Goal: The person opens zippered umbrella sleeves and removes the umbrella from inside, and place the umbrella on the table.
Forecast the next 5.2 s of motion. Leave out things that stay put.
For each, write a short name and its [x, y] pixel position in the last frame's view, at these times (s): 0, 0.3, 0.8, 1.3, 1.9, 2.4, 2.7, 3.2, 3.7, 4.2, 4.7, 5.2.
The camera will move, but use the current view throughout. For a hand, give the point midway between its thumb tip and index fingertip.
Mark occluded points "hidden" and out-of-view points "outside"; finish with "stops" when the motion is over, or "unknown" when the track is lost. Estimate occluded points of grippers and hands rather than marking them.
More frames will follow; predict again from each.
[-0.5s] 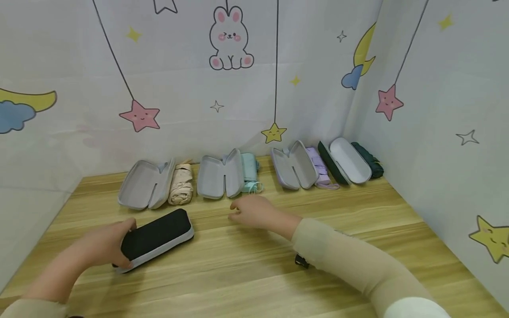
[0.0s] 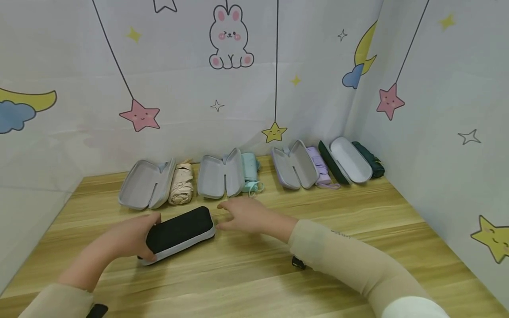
black zippered umbrella case with gray lining: [179, 234] [193, 232] [211, 228] [230, 224] [257, 219] [266, 216] [267, 216] [267, 216] [265, 226] [266, 227] [264, 224] [260, 221]
left hand: [157, 243] [172, 239] [192, 232] [211, 226] [237, 222] [248, 219] [248, 218] [232, 210] [230, 215] [232, 217] [226, 212] [215, 213]
right hand: [214, 215] [211, 216] [223, 219] [242, 216] [268, 212] [263, 206] [262, 207] [261, 211] [263, 225] [264, 224] [263, 220] [265, 218]

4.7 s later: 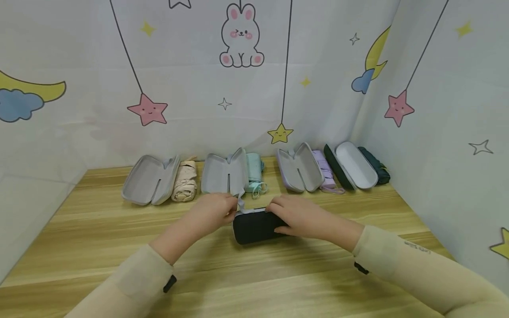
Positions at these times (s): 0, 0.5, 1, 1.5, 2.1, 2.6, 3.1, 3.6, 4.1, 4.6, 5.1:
black zippered umbrella case with gray lining: [266, 225] [263, 222] [264, 229] [265, 229] [265, 230] [265, 229] [264, 229] [262, 228] [260, 225] [258, 221] [257, 221]
left hand: [229, 211] [218, 212] [215, 224] [219, 228] [221, 226] [226, 224] [233, 223] [234, 227] [235, 238] [239, 256] [242, 253]
right hand: [266, 221] [268, 219] [267, 223] [267, 223] [274, 237] [271, 240] [264, 240] [260, 239] [255, 236] stops

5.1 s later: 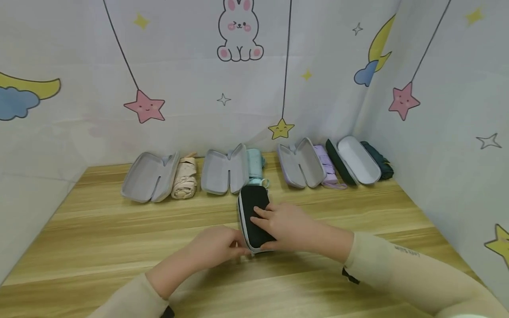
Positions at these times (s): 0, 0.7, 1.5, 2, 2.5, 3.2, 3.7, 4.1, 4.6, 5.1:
left hand: [243, 251] [234, 203] [243, 212] [238, 212] [232, 211] stops
right hand: [252, 233] [245, 251] [253, 258] [257, 257] [262, 260] [275, 254] [272, 250] [275, 246] [275, 234] [274, 222]

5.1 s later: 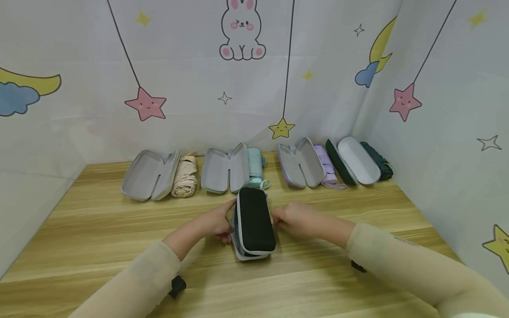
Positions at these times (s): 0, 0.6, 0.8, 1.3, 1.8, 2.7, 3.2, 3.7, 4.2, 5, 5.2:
black zippered umbrella case with gray lining: [254, 223] [255, 228] [255, 228] [255, 228] [256, 229] [264, 229] [269, 229] [271, 229] [271, 228] [253, 227] [249, 227]
black folded umbrella: hidden hidden hidden hidden [246, 230] [256, 230] [262, 230] [265, 230] [267, 226] [284, 195] [291, 193]
left hand: [231, 212] [232, 215] [232, 216] [231, 218] [233, 213] [232, 220] [242, 220] [244, 219] [241, 211] [224, 204] [220, 203]
right hand: [274, 221] [273, 212] [273, 212] [273, 209] [254, 231] [262, 228] [262, 232] [259, 228] [262, 223] [281, 197] [287, 195]

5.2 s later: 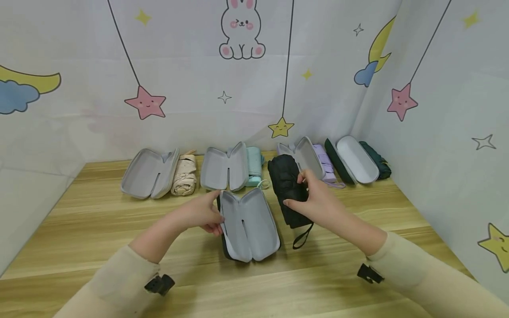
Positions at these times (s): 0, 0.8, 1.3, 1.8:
black folded umbrella: [289, 191] [279, 216] [278, 218] hidden
right hand: [286, 193] [274, 213] [273, 213] unknown

